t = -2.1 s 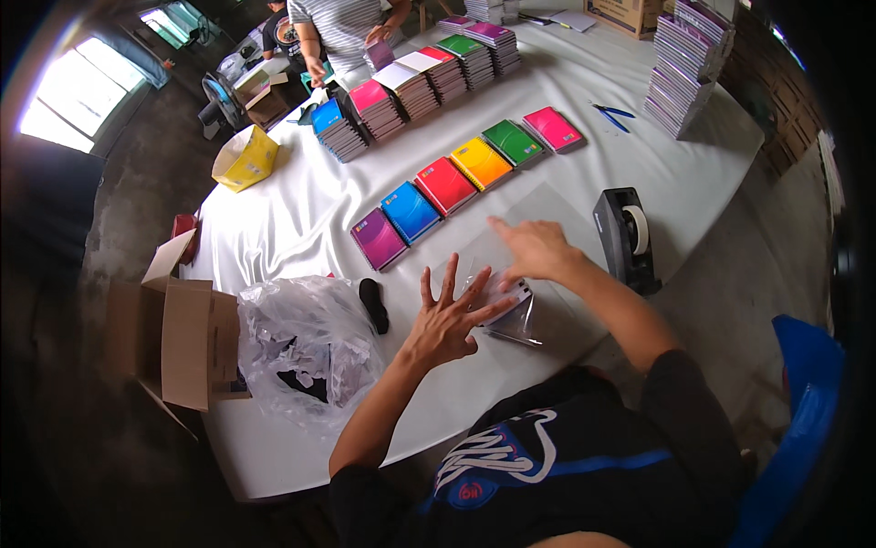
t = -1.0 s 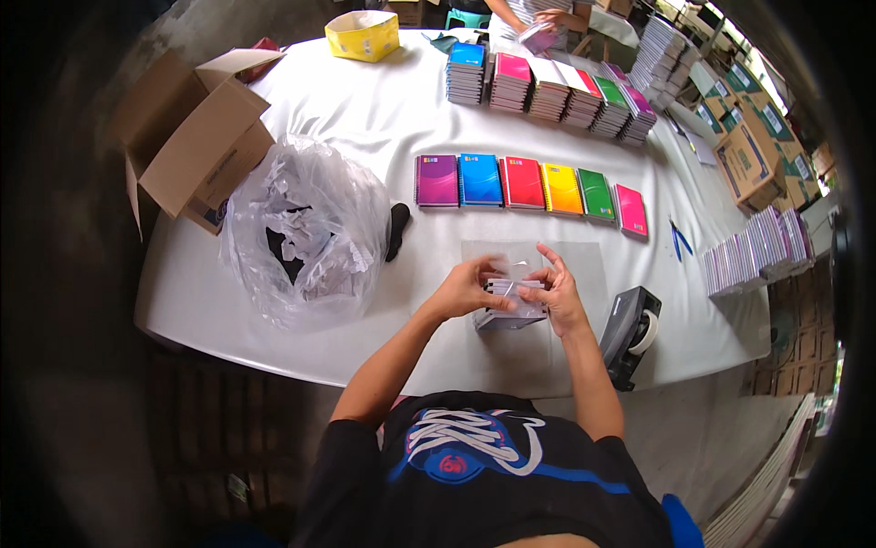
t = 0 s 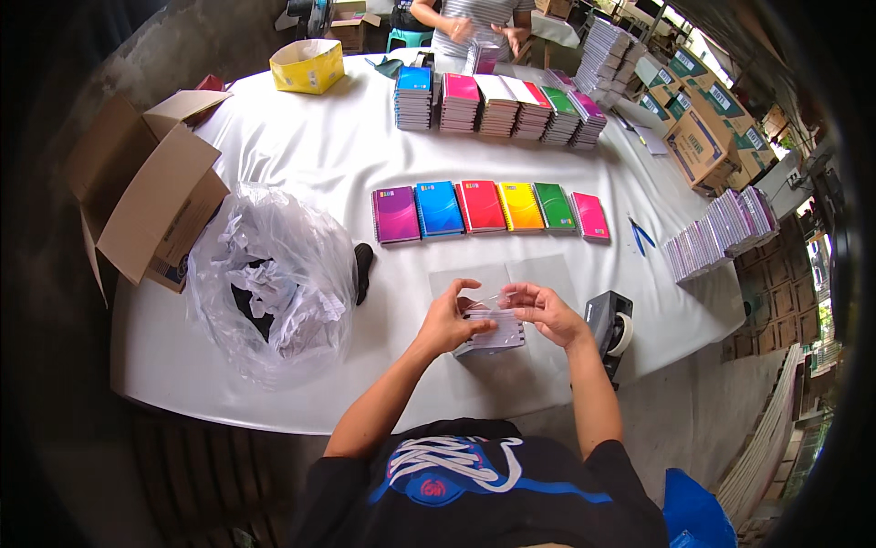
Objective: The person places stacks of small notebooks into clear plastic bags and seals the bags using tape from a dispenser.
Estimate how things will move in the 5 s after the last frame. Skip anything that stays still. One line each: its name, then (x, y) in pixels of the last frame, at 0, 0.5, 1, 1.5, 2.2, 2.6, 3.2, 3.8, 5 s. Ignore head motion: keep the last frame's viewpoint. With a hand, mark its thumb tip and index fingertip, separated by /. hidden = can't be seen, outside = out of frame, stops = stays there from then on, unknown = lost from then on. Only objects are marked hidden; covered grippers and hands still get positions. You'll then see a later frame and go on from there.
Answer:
plastic-wrapped notebook bundle: (490, 330) (491, 331) (491, 335) (484, 338) (496, 328) (495, 326) (493, 328) (499, 330) (502, 365)
left hand: (494, 326)/(478, 288) (491, 321)/(485, 308) (485, 318)/(485, 314) (488, 352)/(498, 309) (482, 343)/(490, 341) (483, 338)/(484, 340) (479, 342)/(483, 342) (483, 347)/(488, 317) (496, 349)/(494, 319)
right hand: (512, 315)/(505, 291) (504, 300)/(504, 282) (497, 323)/(497, 307) (499, 323)/(498, 321) (613, 371)/(616, 373) (614, 380)/(606, 382) (588, 415)/(580, 415) (501, 335)/(482, 349) (511, 363)/(514, 354)

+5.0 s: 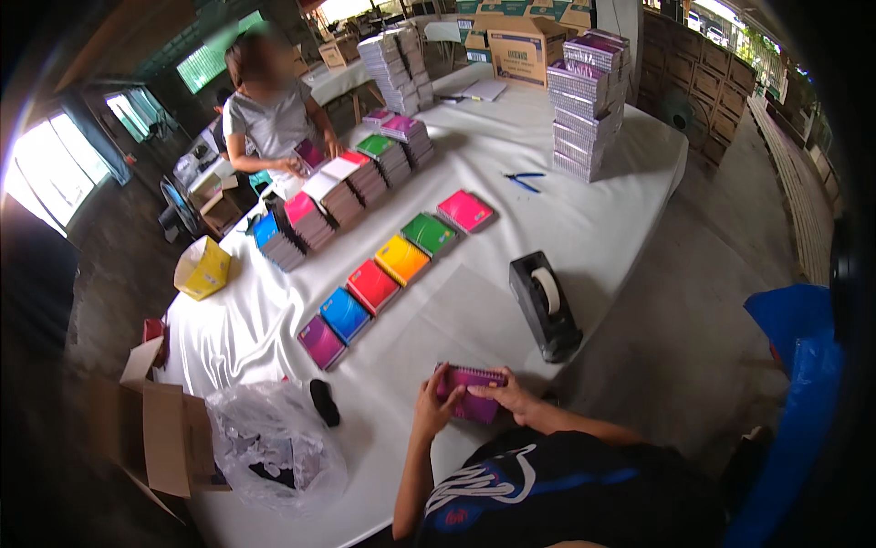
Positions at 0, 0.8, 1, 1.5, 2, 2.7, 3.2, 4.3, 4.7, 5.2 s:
plastic-wrapped notebook bundle: (471, 393) (579, 60) stops
left hand: (453, 386)/(438, 364) (487, 373)/(448, 355) (488, 376)/(450, 357) (494, 369)/(463, 350) (479, 366)/(444, 350) unknown
right hand: (474, 388)/(481, 374) (596, 56)/(607, 55) (608, 58)/(608, 52) (590, 44)/(590, 26) (311, 185)/(300, 139) (347, 355)/(330, 304) (273, 330)/(263, 294) (364, 327)/(353, 320) (356, 316)/(353, 311) (365, 359)/(348, 342)

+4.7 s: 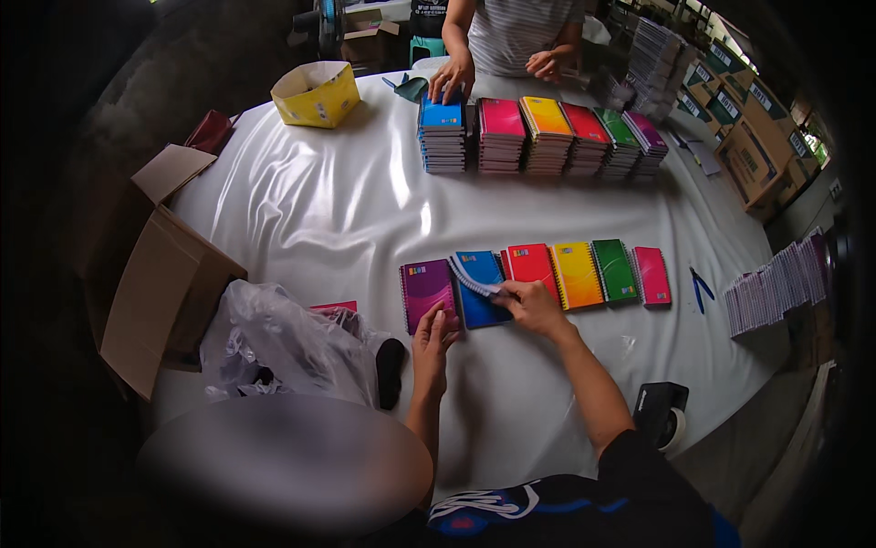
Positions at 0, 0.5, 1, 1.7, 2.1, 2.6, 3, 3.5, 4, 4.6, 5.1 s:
blue spiral notebook: (475, 278) (462, 285) (470, 293) (488, 284) (475, 358) (495, 341) hidden hidden hidden hidden hidden
red spiral notebook: (531, 270) (531, 270) (531, 270) (531, 270) (531, 270) (519, 297) (499, 336) (531, 303) hidden hidden hidden
yellow spiral notebook: (576, 274) (576, 274) (576, 274) (576, 274) (576, 274) (576, 274) (578, 274) (522, 354) (512, 369) (530, 304) hidden
green spiral notebook: (615, 270) (615, 270) (615, 270) (615, 270) (615, 270) (615, 270) (615, 270) (615, 270) (538, 329) (530, 347) (525, 356)
pink spiral notebook: (652, 275) (652, 275) (652, 275) (652, 275) (652, 275) (652, 275) (652, 275) (652, 275) (652, 275) (651, 261) (511, 364)
left hand: (443, 313)/(444, 300) (448, 308)/(448, 304) (470, 318)/(444, 306) (481, 293)/(462, 281) (428, 325)/(477, 314) (478, 335)/(459, 306) (492, 335)/(478, 304) (511, 338)/(509, 307) (504, 305)/(518, 292) (514, 312)/(522, 301) (509, 344)/(502, 309)
right hand: (496, 299)/(494, 288) (476, 361)/(469, 325) (488, 332)/(482, 302) (520, 299)/(509, 274) (512, 360)/(498, 327) (522, 336)/(516, 317) (571, 307)/(575, 288) (601, 290)/(592, 267) (594, 314)/(583, 296) (660, 280)/(660, 270) (580, 293)/(561, 261)

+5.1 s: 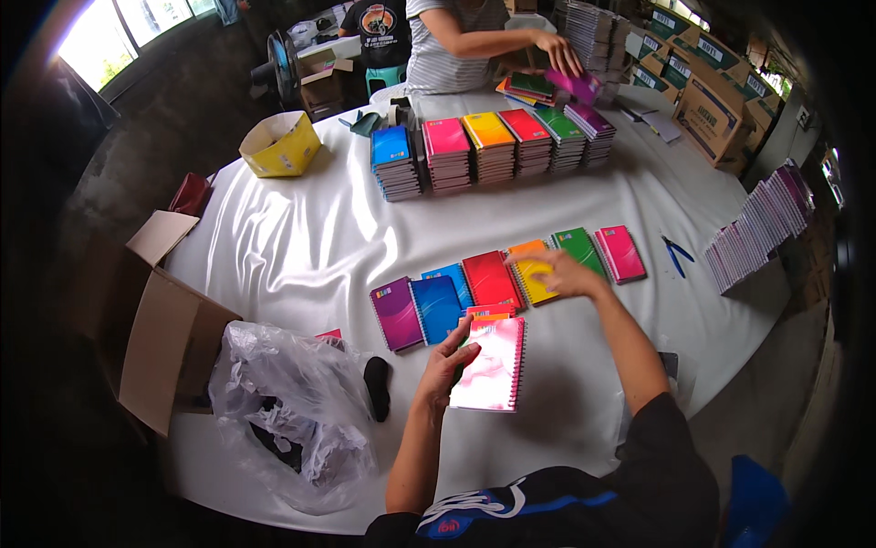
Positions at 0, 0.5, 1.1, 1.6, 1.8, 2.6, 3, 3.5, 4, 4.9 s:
pink spiral notebook: (487, 363) (506, 326) (482, 359) (474, 363) (481, 364) (478, 357) (462, 363) (465, 370) (458, 419) (448, 464)
yellow spiral notebook: (532, 273) (532, 273) (532, 273) (532, 273) (532, 273) (532, 273) (532, 273) (542, 256) (450, 378) (448, 419)
red spiral notebook: (490, 279) (490, 279) (490, 279) (490, 279) (490, 279) (490, 279) (490, 279) (490, 279) (490, 279) (435, 415)
left hand: (480, 344)/(471, 314) (444, 326)/(457, 309) (473, 347)/(427, 317) (451, 345)/(455, 322) (472, 357)/(459, 318) (470, 349)/(435, 312) (457, 357)/(421, 322) (457, 359)/(439, 321) (451, 372)/(436, 336) (426, 420)/(416, 397)
right hand: (543, 286)/(518, 260) (543, 323)/(532, 311) (545, 298)/(541, 267) (573, 298)/(577, 251) (579, 295)/(581, 254) (589, 284)/(577, 265) (568, 292)/(555, 268) (565, 261)/(563, 252) (495, 307)/(478, 291) (411, 337)/(401, 314)

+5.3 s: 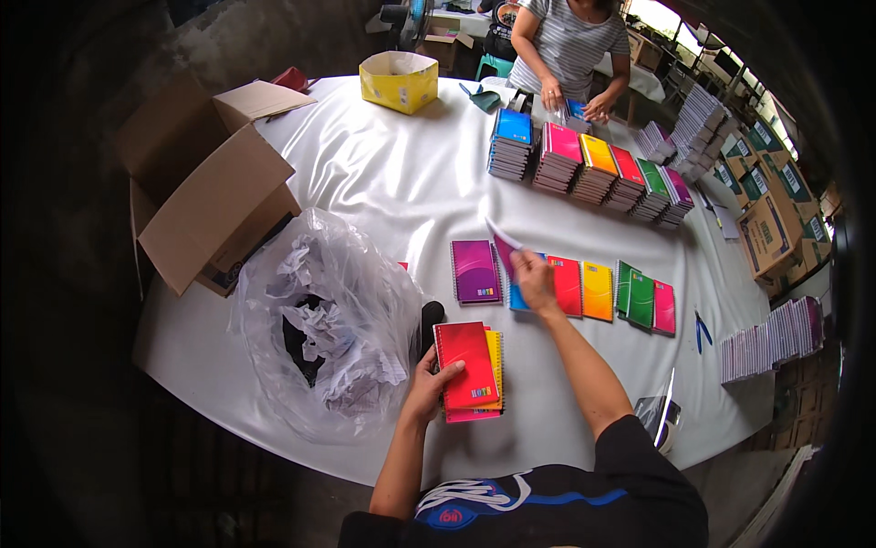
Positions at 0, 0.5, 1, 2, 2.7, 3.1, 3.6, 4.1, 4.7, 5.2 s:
blue spiral notebook: (520, 293) (520, 293) (528, 264) (447, 386) (513, 444) hidden hidden hidden hidden hidden
pink spiral notebook: (474, 415) (470, 410) (477, 414) (448, 449) hidden hidden hidden hidden hidden hidden
red spiral notebook: (465, 364) (468, 393) (474, 396) hidden hidden hidden hidden hidden hidden hidden
purple spiral notebook: (505, 251) (459, 342) (470, 345) hidden hidden hidden hidden hidden hidden hidden
purple spiral notebook: (475, 271) (475, 271) (475, 271) (468, 264) (515, 470) hidden hidden hidden hidden hidden
stack of spiral notebooks: hidden hidden hidden hidden hidden (521, 433) (531, 423) (531, 422) (500, 449) (471, 454)
left hand: (462, 363)/(458, 343) (458, 362)/(448, 338) (464, 359)/(459, 339) (429, 394)/(438, 379) (472, 425)/(488, 415) (497, 456)/(498, 395) (293, 534)/(260, 514) (382, 513)/(375, 493) (494, 485)/(468, 399) (465, 485)/(455, 401)
right hand: (510, 260)/(513, 257) (481, 346)/(480, 323) (537, 294)/(538, 275) (494, 277)/(488, 250) (512, 472)/(527, 461) (510, 464)/(552, 400) (515, 450)/(546, 404) (516, 448)/(537, 410) (487, 485)/(536, 419) (456, 474)/(501, 428)

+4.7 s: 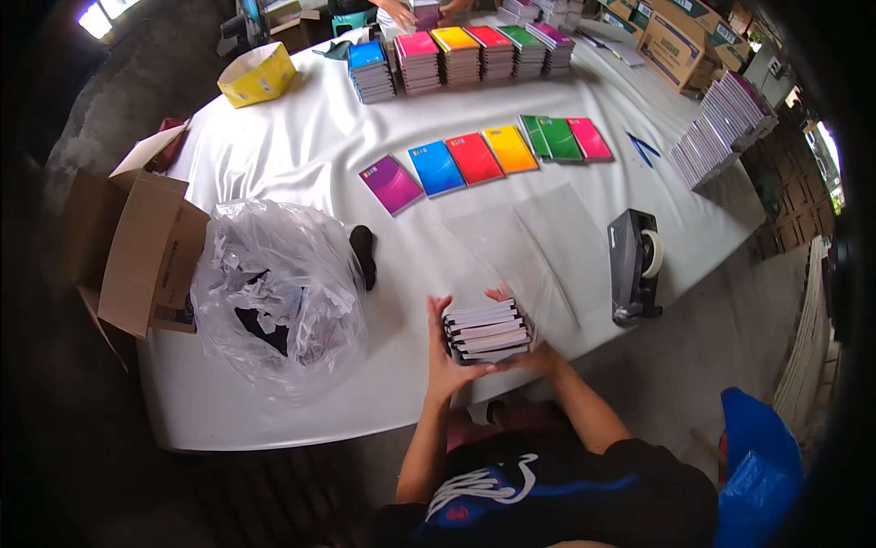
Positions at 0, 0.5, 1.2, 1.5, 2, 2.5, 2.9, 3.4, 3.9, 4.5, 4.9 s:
clear plastic wrapping sheet: (527, 260) (527, 260) (527, 260) (527, 260) (581, 213) (569, 238) (573, 241) (505, 261) (513, 250) stops
stack of spiral notebooks: (486, 330) (459, 348) (455, 353) (569, 344) (652, 331) (658, 298) (665, 285) (541, 251) (536, 255) stops
left hand: (497, 368)/(428, 296) (468, 381)/(415, 303) (476, 377)/(432, 331) (529, 327)/(491, 272) (603, 238)/(579, 227) (596, 250)/(589, 244) (551, 252)/(548, 254) (481, 291)/(446, 292) (475, 289)/(471, 285) (516, 301)/(503, 245) (545, 290)/(501, 224)
right hand: (495, 374)/(507, 286) (460, 377)/(476, 309) (453, 373)/(466, 321) (579, 333)/(580, 311) (650, 333)/(664, 317) (647, 318)/(659, 298) (657, 306)/(669, 284) (539, 260)/(527, 247) (530, 264)/(526, 253) (525, 264)/(522, 255) (518, 264)/(539, 226)

